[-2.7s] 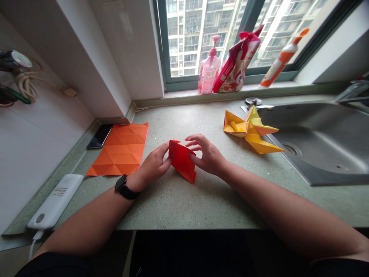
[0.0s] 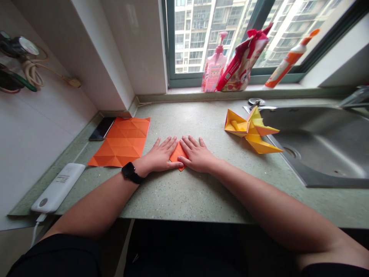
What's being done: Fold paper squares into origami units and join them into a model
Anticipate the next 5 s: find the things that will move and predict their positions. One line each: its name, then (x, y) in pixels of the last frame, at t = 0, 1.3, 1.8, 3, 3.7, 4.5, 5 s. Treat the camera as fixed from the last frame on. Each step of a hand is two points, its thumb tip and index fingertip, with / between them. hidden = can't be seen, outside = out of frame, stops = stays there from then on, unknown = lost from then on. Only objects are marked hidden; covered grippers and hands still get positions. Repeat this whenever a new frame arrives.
left hand: (183, 166)/(180, 142) (186, 169)/(184, 145) (181, 174)/(181, 149) (174, 159)/(178, 160) (175, 153)/(167, 159) (178, 155)/(183, 152) (177, 156)/(182, 152)
right hand: (177, 158)/(177, 143) (186, 152)/(182, 140) unknown

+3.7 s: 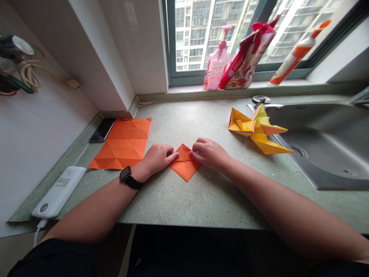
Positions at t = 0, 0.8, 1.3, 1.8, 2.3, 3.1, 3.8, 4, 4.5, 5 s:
left hand: (178, 154)/(169, 160) (181, 156)/(186, 153) (180, 157)/(185, 153) (182, 158)/(186, 161) (176, 160)/(184, 164) (160, 162)/(164, 168) (181, 157)/(184, 148) (178, 159)/(180, 149) (170, 159)/(177, 148) (176, 160)/(179, 150)
right hand: (191, 152)/(193, 156) (186, 155)/(186, 145) (190, 157)/(190, 140) (198, 143)/(192, 140) (187, 160)/(183, 161) (187, 159)/(183, 162) (184, 158)/(183, 148) (188, 158)/(187, 141) (196, 157)/(191, 141) (192, 155)/(191, 152)

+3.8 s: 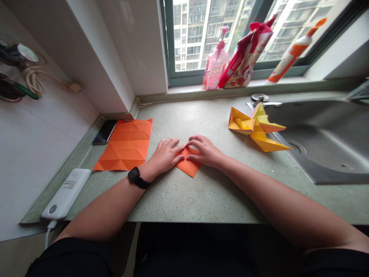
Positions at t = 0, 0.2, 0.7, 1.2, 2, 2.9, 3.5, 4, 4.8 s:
folded orange origami unit: (189, 162) (188, 161) (187, 160) (188, 160) (187, 152) (187, 150) (188, 145) (194, 148) (185, 148)
left hand: (183, 157)/(185, 148) (180, 159)/(182, 149) (173, 159)/(179, 149) (178, 160)/(181, 150) (181, 153)/(181, 147) (181, 153)/(179, 153) (178, 154)/(178, 158) (181, 152)/(172, 154) (173, 148)/(176, 149)
right hand: (186, 158)/(184, 148) (190, 158)/(188, 141) (198, 157)/(192, 141) (194, 155)/(193, 152) (193, 149)/(193, 152) (193, 151)/(187, 141) (196, 147)/(196, 128) (190, 156)/(187, 139) (195, 146)/(186, 146)

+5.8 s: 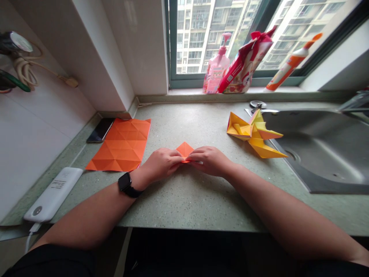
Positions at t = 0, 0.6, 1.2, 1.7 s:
left hand: (180, 164)/(184, 165) (179, 163)/(180, 167) (179, 153)/(175, 156) (182, 159)/(188, 157)
right hand: (190, 162)/(187, 164) (189, 163)/(193, 169) (188, 152)/(192, 158) (189, 152)/(191, 153)

